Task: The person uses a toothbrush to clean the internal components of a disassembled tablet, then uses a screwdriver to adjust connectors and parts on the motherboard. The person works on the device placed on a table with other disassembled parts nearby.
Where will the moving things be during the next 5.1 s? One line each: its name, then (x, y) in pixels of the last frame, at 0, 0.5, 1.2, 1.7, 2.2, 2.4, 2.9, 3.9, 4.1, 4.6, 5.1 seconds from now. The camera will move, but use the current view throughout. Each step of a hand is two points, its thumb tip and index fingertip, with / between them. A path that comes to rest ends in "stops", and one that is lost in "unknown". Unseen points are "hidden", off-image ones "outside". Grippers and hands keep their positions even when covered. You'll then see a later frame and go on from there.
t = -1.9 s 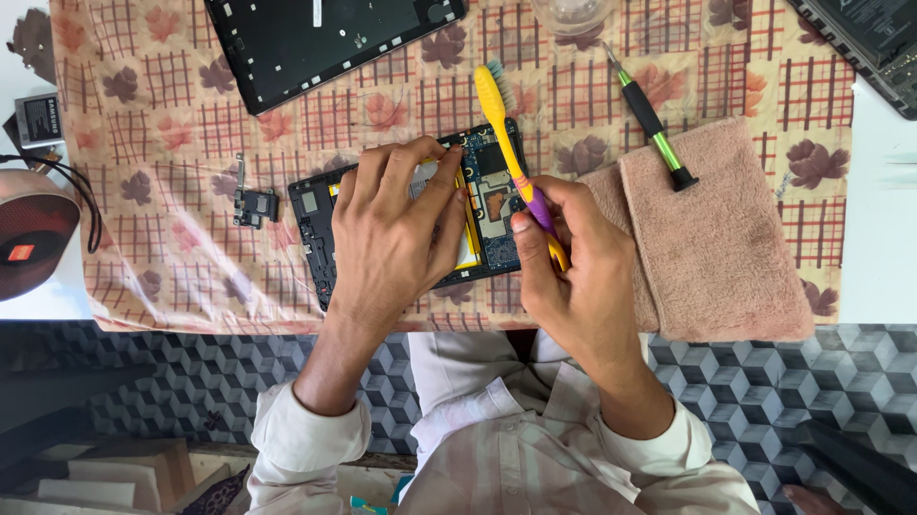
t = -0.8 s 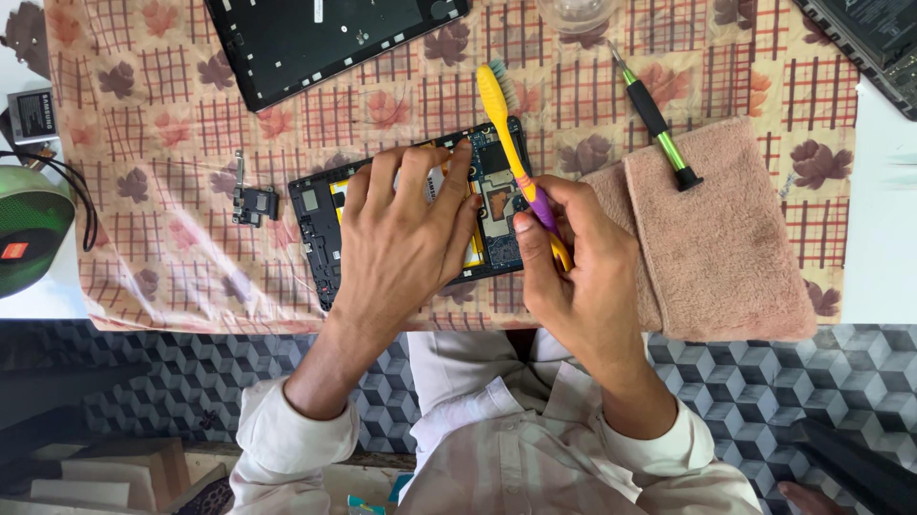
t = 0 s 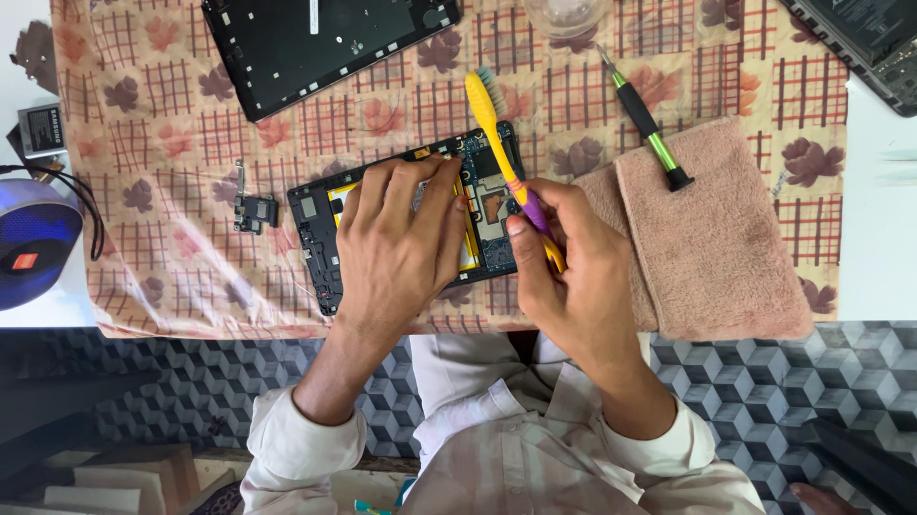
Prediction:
yellow and purple toothbrush: (513, 180) (511, 180) (510, 180) (511, 182) (509, 182) (509, 181) (514, 178) (520, 178) (540, 173) (542, 168) (554, 157)
left hand: (457, 197)/(453, 155) (456, 202)/(451, 159) (452, 205)/(455, 154) (442, 205)/(452, 157) (445, 204)/(454, 155) (446, 204)/(451, 153) (444, 184)/(445, 165) (452, 163)/(451, 152) (446, 160)/(446, 148) (448, 156)/(460, 141) (458, 149)/(462, 138)
right hand: (513, 218)/(526, 192) (512, 219)/(525, 191) (514, 220)/(523, 193) (512, 219)/(525, 194) (511, 221)/(523, 192) (512, 221)/(524, 192) (514, 216)/(526, 189) (518, 215)/(531, 191) (525, 213)/(539, 187) (527, 213)/(542, 185) (535, 206)/(551, 178)

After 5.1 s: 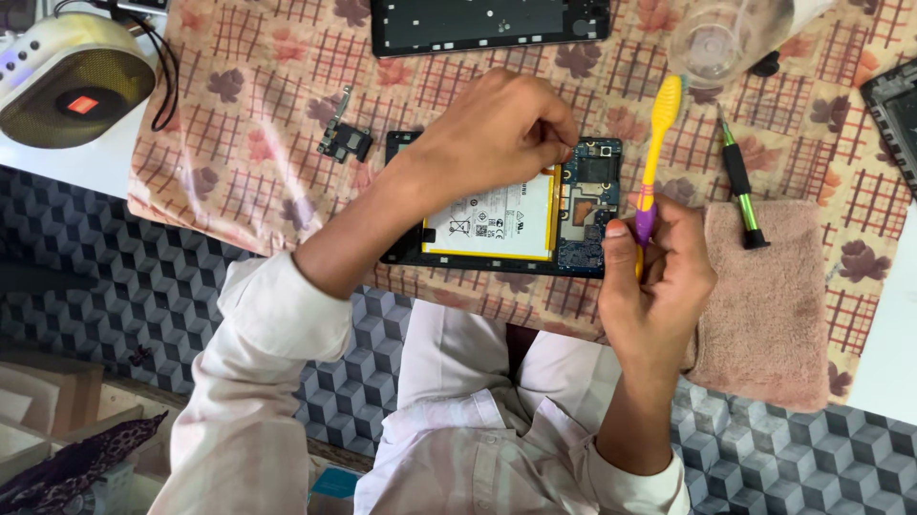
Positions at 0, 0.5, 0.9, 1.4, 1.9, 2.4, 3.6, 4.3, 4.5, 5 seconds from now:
yellow and purple toothbrush: (648, 186) (644, 192) (640, 194) (636, 194) (640, 193) (696, 188) (616, 140) (611, 137) (611, 137) (615, 131)
left hand: (558, 151)/(565, 142) (558, 151)/(564, 132) (557, 151)/(562, 135) (562, 150)/(560, 131) (558, 160)/(564, 136) (551, 152)/(564, 131) (541, 158)/(536, 151) (545, 162)/(537, 149) stops
right hand: (614, 224)/(635, 205) (610, 227)/(632, 206) (609, 230)/(629, 208) (606, 229)/(627, 210) (608, 231)/(629, 211) (620, 211)/(642, 201) (580, 161)/(590, 168) (583, 159)/(596, 156) stops

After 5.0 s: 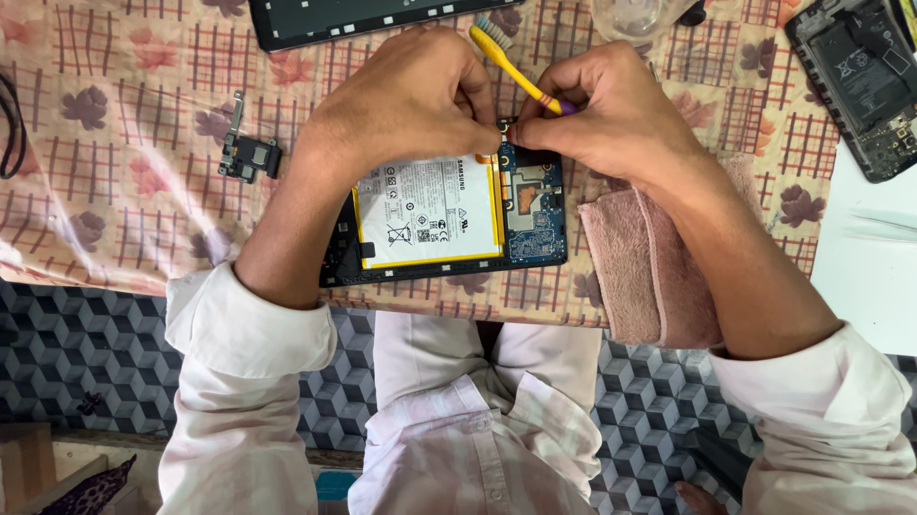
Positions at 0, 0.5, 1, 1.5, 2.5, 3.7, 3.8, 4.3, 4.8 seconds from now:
yellow and purple toothbrush: (549, 102) (547, 94) (549, 90) (557, 93) (566, 91) (561, 99) (562, 99) (565, 91) (564, 89)
left hand: (484, 147)/(472, 130) (486, 146)/(472, 132) (486, 148)/(477, 133) (494, 148)/(475, 140) (477, 134)/(480, 133) (502, 233)/(520, 224) (531, 344)/(522, 345) (557, 402)/(488, 421) (557, 408)/(488, 418)

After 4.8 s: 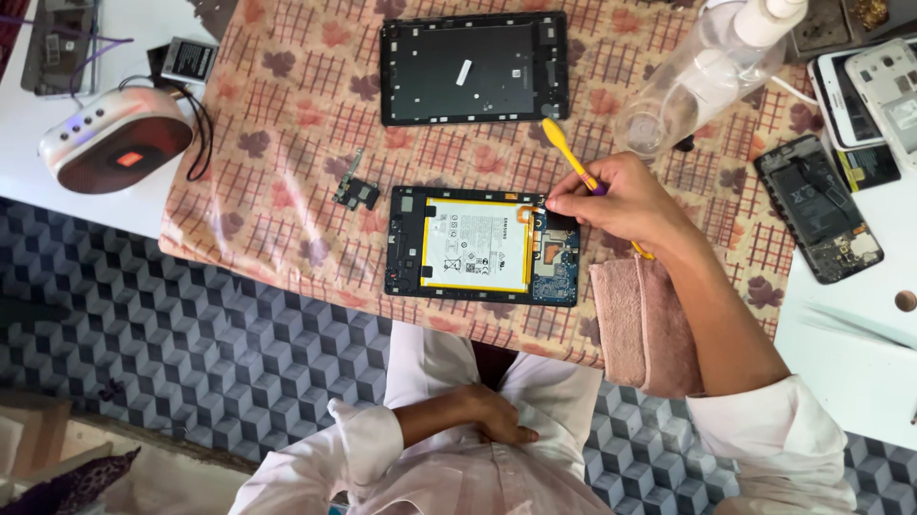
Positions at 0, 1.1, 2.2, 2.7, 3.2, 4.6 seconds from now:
yellow and purple toothbrush: (589, 180) (614, 179) (585, 191) (580, 193) stops
left hand: (554, 447)/(489, 449) (276, 167)/(290, 96) (520, 215)/(520, 205) (522, 211)/(519, 206) (523, 215)/(520, 205) (525, 211)/(529, 202)
right hand: (555, 206)/(554, 205) (578, 200)/(578, 198) (551, 221)/(553, 214) stops

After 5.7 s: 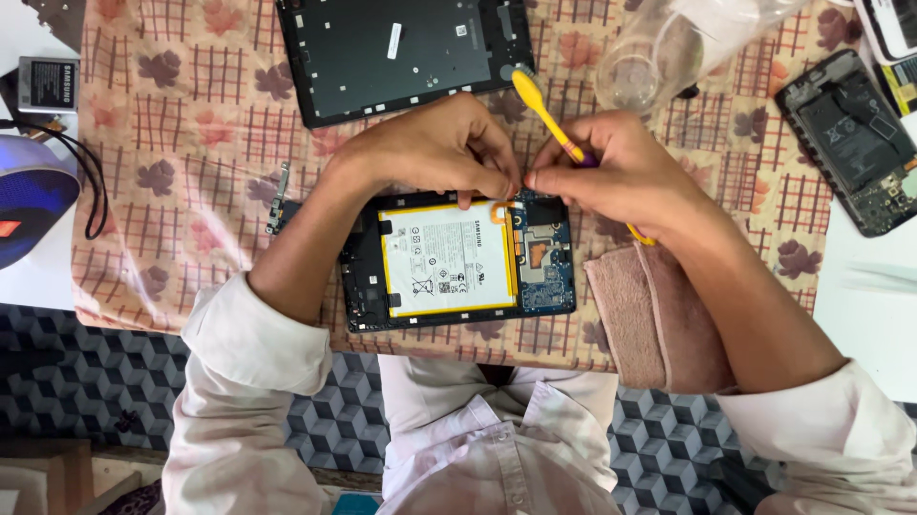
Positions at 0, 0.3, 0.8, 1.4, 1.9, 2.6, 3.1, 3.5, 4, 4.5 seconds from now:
yellow and purple toothbrush: (573, 150) (570, 153) (564, 158) (565, 159) (563, 161) (561, 164) (560, 168) (561, 168) (558, 172) (567, 156)
left hand: (505, 193)/(511, 195) (495, 208)/(502, 199) (485, 211)/(507, 203) (485, 218)/(497, 213) (492, 211)/(501, 209) (494, 212)/(484, 201) (493, 206)/(488, 196) (498, 210)/(493, 197) stops
right hand: (531, 183)/(537, 180) (530, 181)/(536, 177) (527, 196)/(534, 190) (527, 195)/(535, 189) (528, 199)/(534, 194) (523, 207)/(534, 195) (523, 205)/(535, 193) (531, 202)/(534, 192) (530, 208)/(531, 198) (534, 190)/(538, 182)

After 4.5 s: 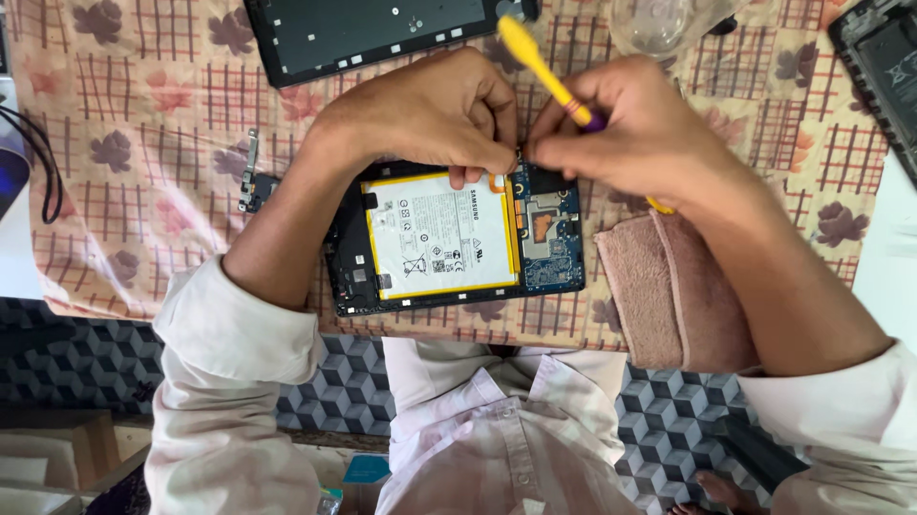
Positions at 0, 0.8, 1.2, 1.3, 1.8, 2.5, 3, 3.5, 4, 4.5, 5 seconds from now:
left hand: (502, 170)/(494, 163) (503, 168)/(507, 165) (514, 171)/(506, 163) (513, 171)/(504, 163) (507, 171)/(504, 162) (507, 166)/(501, 158) (508, 166)/(502, 151) (509, 156)/(486, 152) (495, 132)/(485, 138) (497, 179)/(491, 152) (492, 168)/(486, 158)
right hand: (538, 152)/(543, 142) (537, 137)/(538, 132) (535, 139)/(538, 133) (535, 139)/(536, 133) (534, 139)/(537, 134) (537, 138)/(537, 132) (538, 135)/(539, 129) (538, 132)/(536, 128) (529, 143)/(531, 137) (522, 163)/(529, 147) (523, 161)/(531, 146)

